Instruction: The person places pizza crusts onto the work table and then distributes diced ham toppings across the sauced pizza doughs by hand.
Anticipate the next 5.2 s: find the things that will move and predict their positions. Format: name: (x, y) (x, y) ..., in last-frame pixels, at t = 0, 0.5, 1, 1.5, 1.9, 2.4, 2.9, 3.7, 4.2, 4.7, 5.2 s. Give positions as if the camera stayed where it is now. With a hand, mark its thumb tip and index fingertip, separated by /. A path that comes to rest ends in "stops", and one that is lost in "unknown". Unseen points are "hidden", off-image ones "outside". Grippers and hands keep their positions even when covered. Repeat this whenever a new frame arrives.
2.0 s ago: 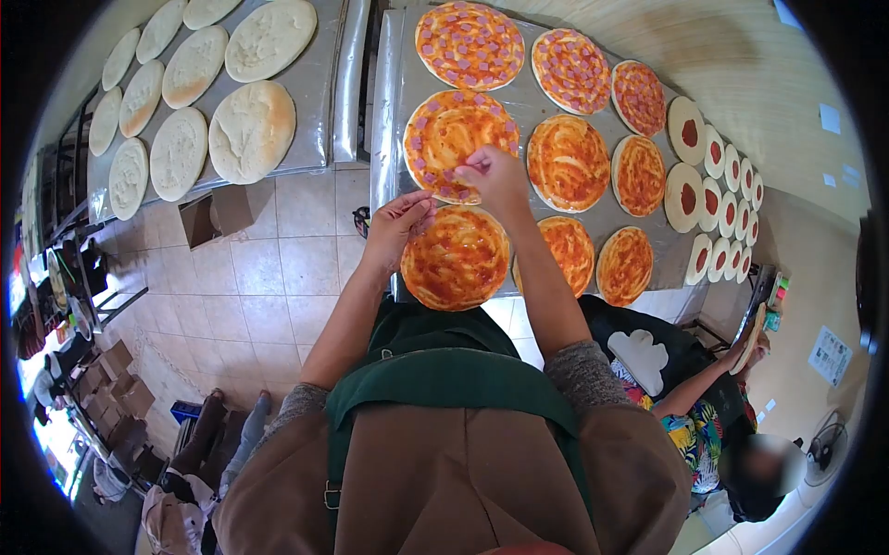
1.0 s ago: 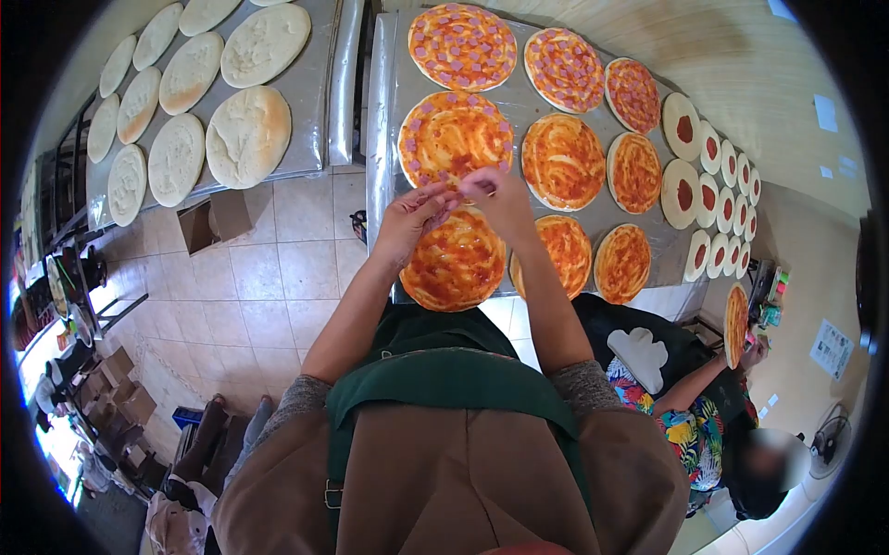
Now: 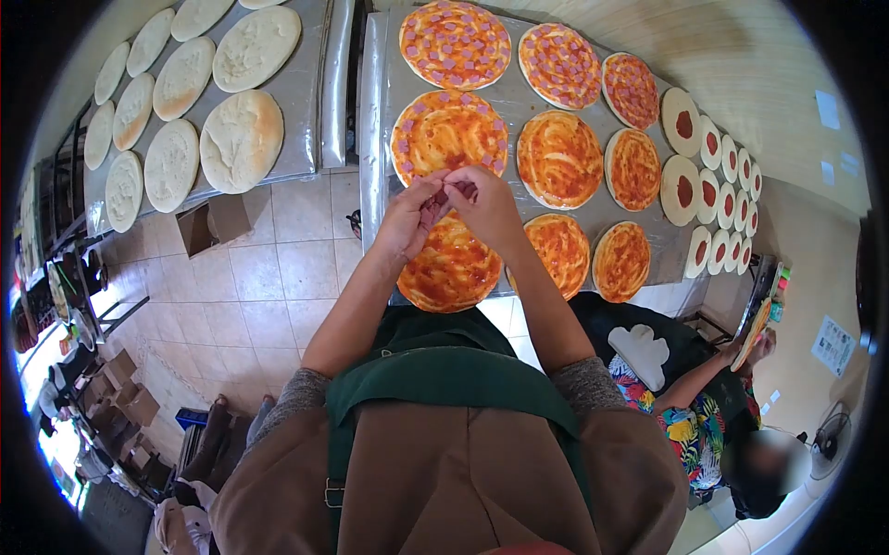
handful of diced ham: (435, 204) (429, 206) (421, 204) (415, 206) (410, 204) (402, 204) (397, 200) (420, 206) (418, 215) (401, 213) (389, 208)
left hand: (433, 180)/(450, 173) (425, 189)/(437, 178) (416, 187)/(428, 177) (411, 188)/(421, 179) (402, 184)/(418, 179) (390, 183)/(410, 177) (385, 179)/(408, 169) (417, 192)/(427, 180) (414, 201)/(423, 189) (395, 199)/(405, 187) (378, 187)/(397, 177)
right hand: (451, 190)/(453, 181) (492, 142)/(497, 142) (500, 125)/(497, 122) (489, 120)/(488, 115) (471, 113)/(471, 110) (482, 103)/(471, 97) (453, 112)/(446, 108) (434, 194)/(438, 182) (451, 177)/(452, 173) (428, 157)/(434, 150) (426, 136)/(428, 130)

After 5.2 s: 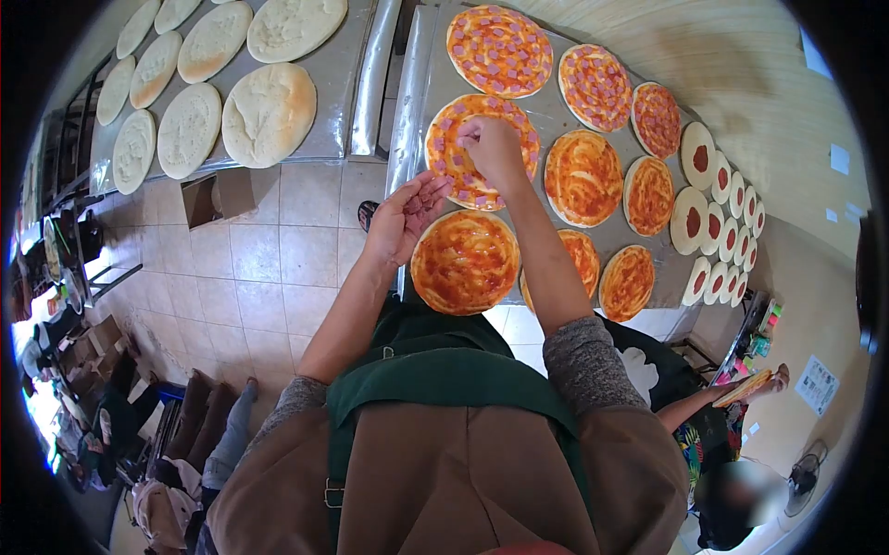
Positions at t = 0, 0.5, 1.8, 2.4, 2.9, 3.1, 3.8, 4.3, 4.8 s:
handful of diced ham: (421, 204) (421, 205) (436, 191) (440, 198) (433, 199) (436, 196) (452, 203) (446, 204) (441, 200)
left hand: (413, 182)/(431, 175) (415, 179)/(436, 170) (435, 172)/(445, 159) (443, 183)/(449, 171) (429, 181)/(441, 172) (425, 176)/(442, 168) (448, 185)/(464, 177) (441, 186)/(455, 178) (435, 184)/(448, 176)
right hand: (465, 137)/(467, 132) (437, 190)/(437, 176) (461, 150)/(465, 147) (482, 138)/(486, 135) (497, 115)/(501, 116) (498, 115)/(504, 113) (466, 189)/(470, 184) (480, 169)/(485, 167) (475, 154)/(480, 151)

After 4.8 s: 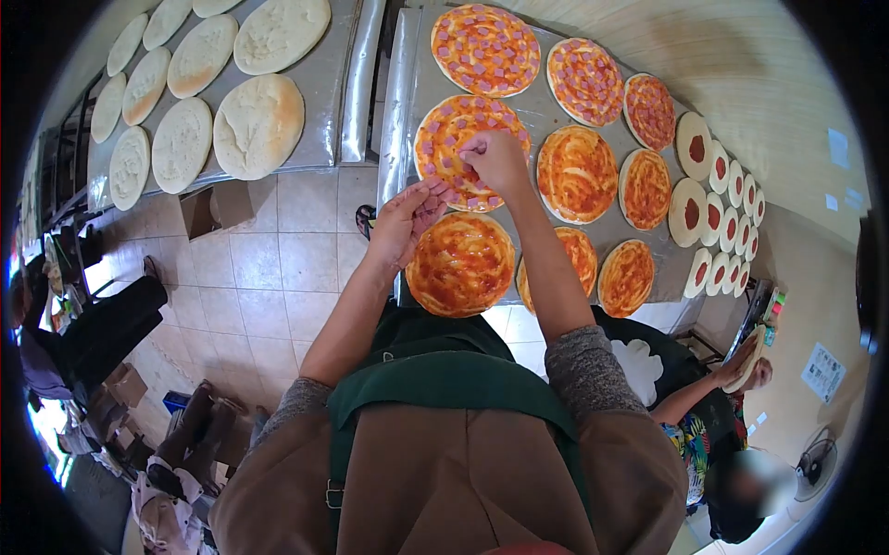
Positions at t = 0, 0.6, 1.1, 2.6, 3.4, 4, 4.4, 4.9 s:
left hand: (423, 189)/(437, 180) (423, 183)/(437, 175) (423, 178)/(444, 170) (434, 182)/(456, 176) (431, 182)/(452, 176) (421, 183)/(443, 178) (423, 183)/(445, 177) (430, 189)/(452, 184)
right hand: (464, 156)/(469, 152) (477, 134)/(477, 129) (450, 190)/(452, 179) (488, 169)/(496, 164) (498, 142)/(502, 139) (497, 122)/(498, 118) (490, 127)/(495, 121) (453, 200)/(453, 184)

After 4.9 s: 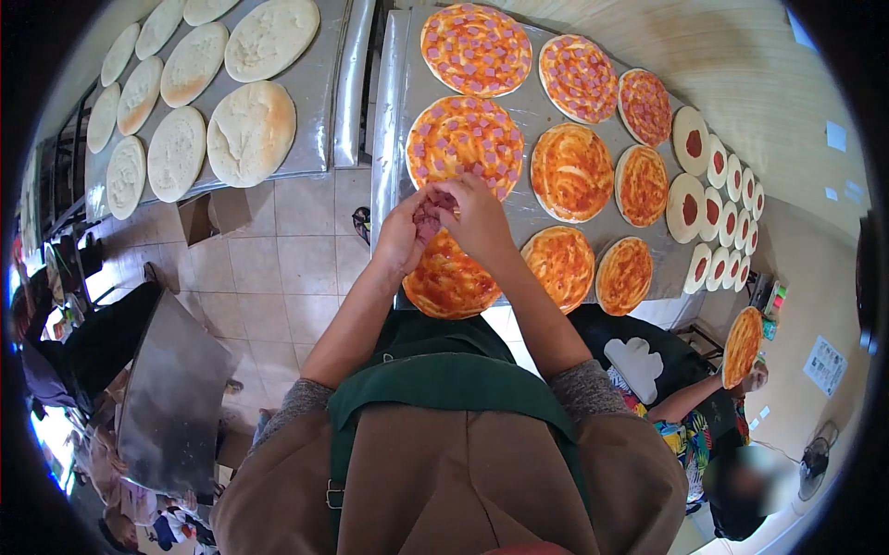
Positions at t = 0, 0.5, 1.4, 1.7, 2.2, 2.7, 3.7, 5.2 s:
handful of diced ham: (432, 214) (441, 212) (424, 213) (421, 211) (422, 214) (439, 274) (472, 330) (399, 340)
left hand: (421, 192)/(443, 187) (430, 191)/(452, 188) (412, 189)/(434, 185) (412, 189)/(433, 185) (410, 196)/(433, 188) (431, 249)/(451, 230) (478, 315)/(491, 308) (395, 324)/(407, 315)
right hand: (444, 203)/(444, 187) (465, 192)/(469, 188) (473, 153)/(479, 147) (486, 146)/(485, 142) (486, 146)/(489, 148) (452, 294)/(454, 273) (500, 332)/(498, 323) (469, 325)/(472, 320)

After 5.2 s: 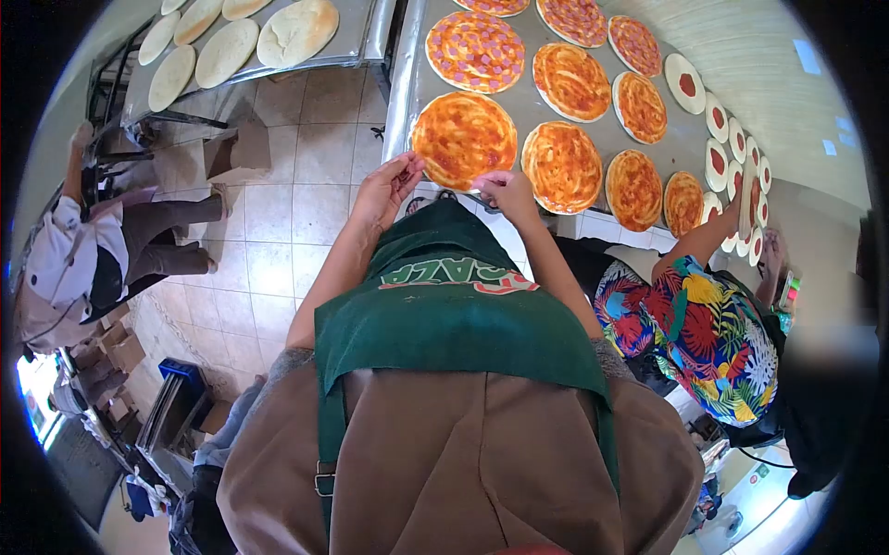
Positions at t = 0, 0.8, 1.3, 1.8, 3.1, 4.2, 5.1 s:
handful of diced ham: (404, 179) (418, 179) (427, 201) (424, 176) (424, 179) (415, 184) (412, 183)
left hand: (402, 157)/(414, 156) (414, 158)/(428, 157) (423, 184)/(435, 183) (423, 156)/(436, 157) (422, 158)/(434, 159) (414, 163)/(426, 161) (409, 162)/(421, 159)
right hand: (476, 186)/(479, 185) (573, 28)/(569, 25) (383, 138)/(371, 138) (496, 176)/(499, 177) (507, 167)/(514, 167) (518, 145)/(522, 145) (516, 131)/(518, 129)

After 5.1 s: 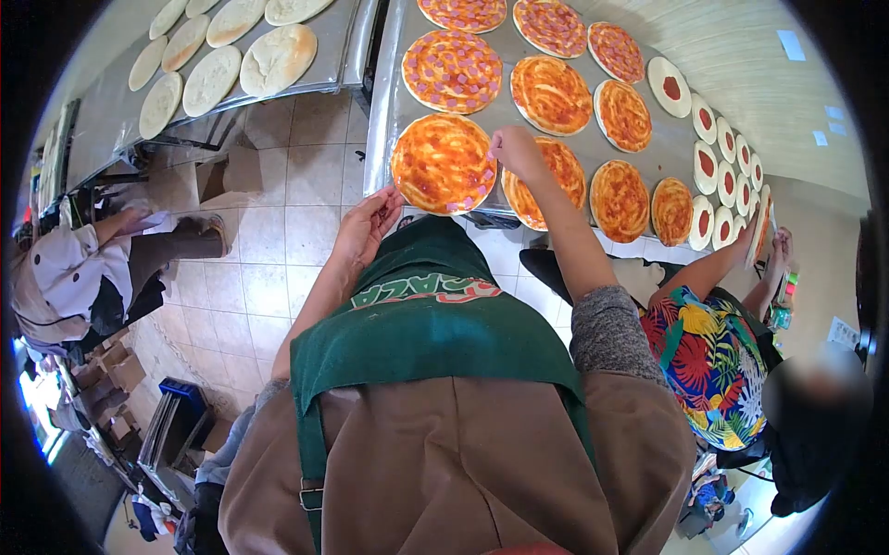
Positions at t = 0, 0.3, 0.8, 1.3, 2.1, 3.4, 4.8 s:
handful of diced ham: (385, 215) (381, 212) (382, 207) (376, 206) (381, 204) (366, 208) (348, 218)
left hand: (380, 194)/(393, 190) (375, 191)/(388, 186) (377, 185)/(390, 181) (371, 184)/(383, 179) (372, 183)/(387, 179) (360, 185)/(375, 181) (339, 197)/(355, 191)
right hand: (493, 151)/(495, 149) (502, 139)/(500, 136) (486, 136)/(491, 136) (488, 137)/(496, 139) (470, 126)/(474, 126) (436, 197)/(447, 197) (416, 191)/(415, 191)

